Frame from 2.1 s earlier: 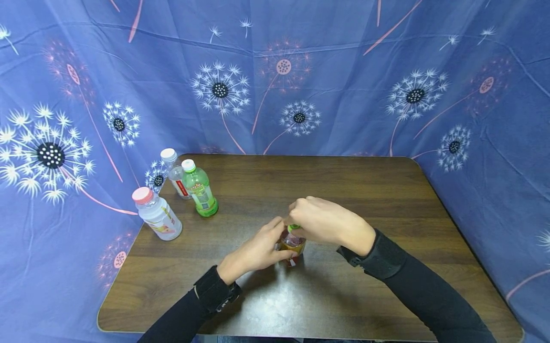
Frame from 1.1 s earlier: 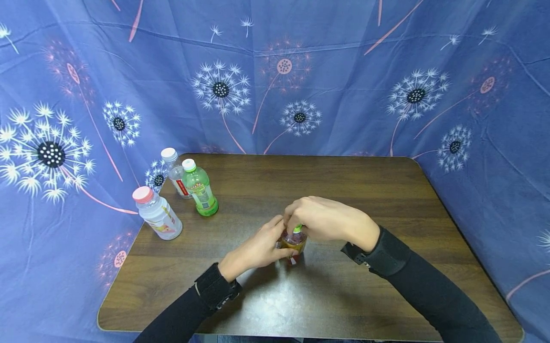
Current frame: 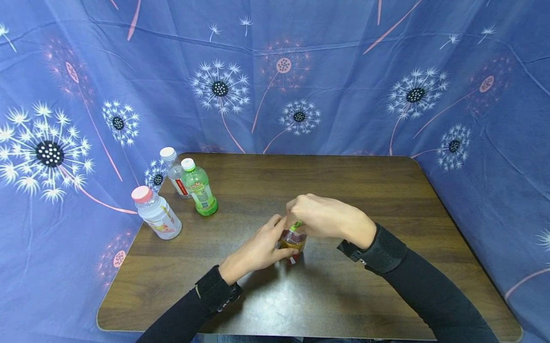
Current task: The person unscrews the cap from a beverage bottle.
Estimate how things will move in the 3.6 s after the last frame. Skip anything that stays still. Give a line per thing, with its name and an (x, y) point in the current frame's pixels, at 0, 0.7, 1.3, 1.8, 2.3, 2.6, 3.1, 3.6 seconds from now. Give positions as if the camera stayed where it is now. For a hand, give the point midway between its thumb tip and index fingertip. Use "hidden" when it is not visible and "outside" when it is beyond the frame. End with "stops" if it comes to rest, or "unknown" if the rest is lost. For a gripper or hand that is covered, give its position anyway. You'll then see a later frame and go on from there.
amber tea bottle: (292, 243) (293, 243) (293, 239) (280, 208) (259, 180) (248, 168) (241, 163) (240, 165)
green bottle cap: (296, 225) (294, 224) (294, 219) (276, 185) (255, 159) (244, 150) (236, 142) (234, 145)
left hand: (299, 238) (298, 238) (297, 236) (283, 200) (259, 171) (248, 159) (239, 152) (236, 154)
right hand: (293, 238) (290, 233) (288, 224) (324, 220) (345, 231) (354, 233) (362, 237) (366, 238)

